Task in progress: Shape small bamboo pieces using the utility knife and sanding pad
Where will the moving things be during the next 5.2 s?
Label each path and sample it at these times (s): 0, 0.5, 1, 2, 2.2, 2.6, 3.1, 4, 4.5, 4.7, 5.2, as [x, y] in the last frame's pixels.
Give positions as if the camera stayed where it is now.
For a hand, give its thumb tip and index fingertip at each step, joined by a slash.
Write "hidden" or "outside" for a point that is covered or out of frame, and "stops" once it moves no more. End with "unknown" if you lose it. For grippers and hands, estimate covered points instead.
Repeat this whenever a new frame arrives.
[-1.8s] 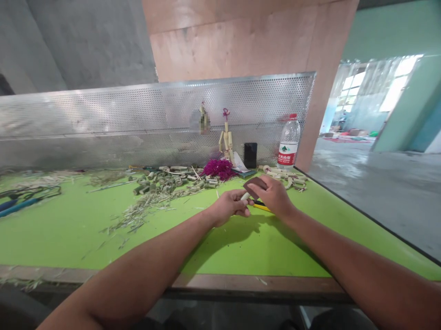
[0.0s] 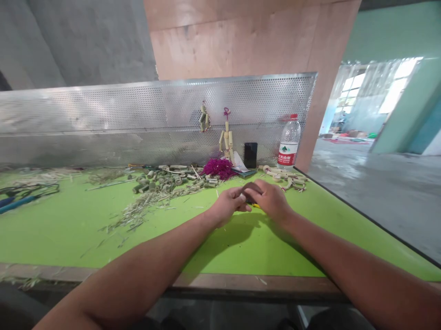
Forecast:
short pale bamboo piece: [243, 194] [245, 193] [244, 193] [243, 196] [242, 192] hidden hidden [244, 193] [242, 187] [242, 186] [240, 196]
brown sanding pad: [251, 191] [258, 182] [254, 184] [250, 190] [255, 184] [249, 191] [249, 189] [257, 183] [265, 181] [265, 178] [264, 187]
left hand: [249, 196]/[254, 192] [251, 197]/[253, 194] [248, 197]/[252, 194] [248, 196]/[251, 192] [248, 195]/[251, 191] [251, 197]/[252, 193] [251, 198]/[248, 196] [249, 198]/[245, 195] [242, 193]/[245, 189] [238, 190]/[242, 190] [239, 191]/[238, 196]
right hand: [249, 187]/[256, 190] [251, 184]/[257, 188] [250, 185]/[255, 189] [248, 188]/[253, 191] [248, 186]/[253, 189] [246, 190]/[253, 193] [245, 190]/[253, 196] [252, 181]/[257, 186] [259, 175]/[262, 178] [259, 172]/[261, 174] [257, 185]/[259, 182]

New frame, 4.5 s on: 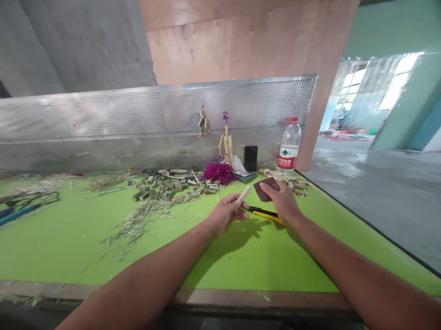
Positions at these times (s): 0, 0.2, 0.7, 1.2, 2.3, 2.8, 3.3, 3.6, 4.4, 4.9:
short pale bamboo piece: [243, 195] [243, 194] [241, 204] [242, 214] [249, 215] stops
brown sanding pad: [266, 189] [266, 187] [265, 195] [254, 214] [260, 204] [259, 201] [254, 208] [257, 202] [258, 200] [253, 207]
left hand: [243, 201]/[246, 197] [239, 199]/[243, 198] [240, 200]/[239, 204] [240, 200]/[245, 211] [254, 221]/[255, 222] [254, 220]/[254, 220] [253, 220]/[253, 221] [252, 218]/[254, 221] [251, 216]/[252, 222] [251, 220]/[251, 224]
right hand: [260, 184]/[263, 185] [260, 181]/[262, 182] [258, 193]/[260, 190] [247, 212]/[252, 216] [252, 204]/[258, 210] [252, 204]/[258, 209] [250, 207]/[257, 214] [251, 205]/[259, 212] [252, 203]/[260, 210] [249, 206]/[258, 214]

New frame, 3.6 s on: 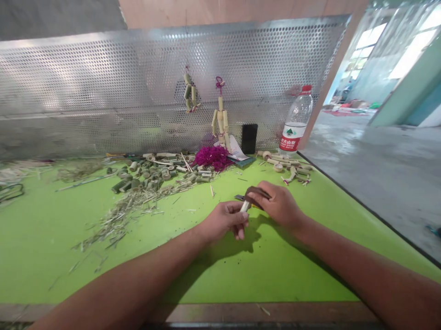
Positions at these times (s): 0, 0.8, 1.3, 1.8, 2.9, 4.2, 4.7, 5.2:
brown sanding pad: [256, 195] [258, 193] [252, 202] [250, 209] [251, 211] [271, 189] [256, 200] [252, 204]
left hand: [251, 216]/[252, 217] [249, 215]/[250, 221] [250, 220]/[250, 223] [251, 220]/[253, 217] [251, 219]/[253, 219] [250, 215]/[255, 206] [252, 216]/[255, 216] [253, 217]/[254, 217]
right hand: [249, 199]/[258, 207] [250, 197]/[260, 205] [247, 201]/[257, 209] [246, 204]/[256, 211] [246, 203]/[256, 211] [264, 186]/[272, 195] [248, 201]/[258, 209] [247, 203]/[256, 211]

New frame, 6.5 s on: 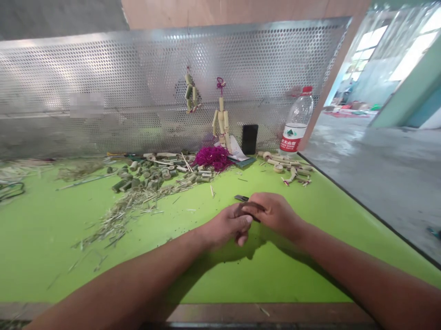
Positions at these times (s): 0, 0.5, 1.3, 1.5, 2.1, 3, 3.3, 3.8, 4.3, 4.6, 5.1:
short pale bamboo piece: [244, 215] [245, 211] [246, 205] [242, 204] [243, 204] [245, 212] [244, 213] [242, 215] [244, 214] stops
brown sanding pad: [252, 209] [251, 212] [274, 185] [277, 184] [271, 199] [261, 201] [259, 202] [255, 209] [258, 201] [261, 198] [252, 207]
left hand: [253, 218]/[255, 218] [253, 218]/[256, 218] [250, 213]/[255, 205] [245, 205]/[254, 202] [249, 212]/[249, 209] [255, 221]/[256, 216] [255, 220]/[254, 219] [253, 220]/[254, 219] [253, 217]/[255, 214] [249, 210]/[258, 210] [253, 218]/[253, 220]
right hand: [246, 205]/[257, 213] [246, 205]/[257, 213] [265, 181]/[274, 188] [269, 179]/[273, 182] [259, 198]/[263, 192] [252, 200]/[257, 202] [250, 203]/[255, 206] [249, 204]/[253, 208] [251, 200]/[255, 202] [254, 195]/[258, 199] [247, 203]/[251, 208]

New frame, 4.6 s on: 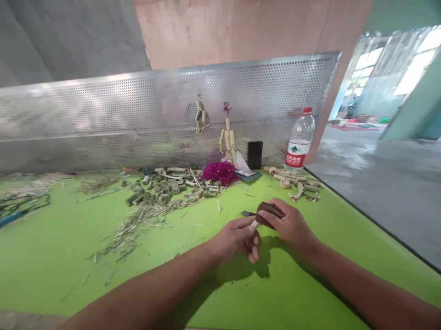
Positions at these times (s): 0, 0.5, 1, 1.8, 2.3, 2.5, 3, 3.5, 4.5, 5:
brown sanding pad: [269, 214] [260, 223] [263, 217] [277, 210] [284, 199] [275, 211] [263, 219] [265, 212] [259, 217] [260, 222]
left hand: [257, 227]/[266, 226] [261, 235]/[262, 238] [260, 235]/[261, 239] [260, 235]/[260, 231] [259, 231]/[263, 223] [261, 233]/[263, 227] [262, 236]/[263, 234] stops
right hand: [261, 211]/[265, 215] [254, 219]/[259, 224] [256, 216]/[261, 221] [266, 207]/[270, 206] [274, 196]/[278, 196] [268, 207]/[270, 207] [256, 216]/[262, 222] [257, 214]/[262, 220] [254, 219]/[260, 226] [255, 217]/[263, 224]

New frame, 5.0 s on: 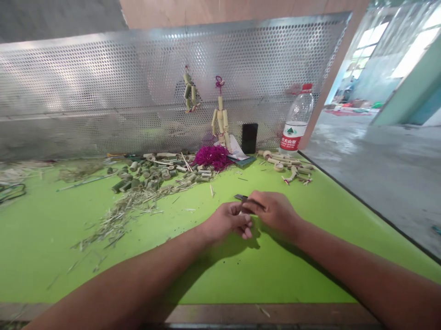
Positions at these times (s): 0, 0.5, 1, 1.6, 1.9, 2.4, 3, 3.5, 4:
short pale bamboo piece: [242, 211] [240, 212] [246, 201] [242, 213] [242, 210] [242, 205] [245, 202] [245, 202] [248, 204]
brown sanding pad: [252, 205] [256, 202] [255, 204] [254, 206] [251, 210] [258, 195] [268, 183] [303, 185] [294, 188]
left hand: [252, 218]/[254, 217] [255, 216]/[254, 214] [249, 214]/[251, 207] [250, 217]/[252, 216] [249, 216]/[252, 216] [247, 215]/[249, 213] [248, 213]/[249, 209] [249, 212]/[242, 206] [253, 215]/[251, 210]

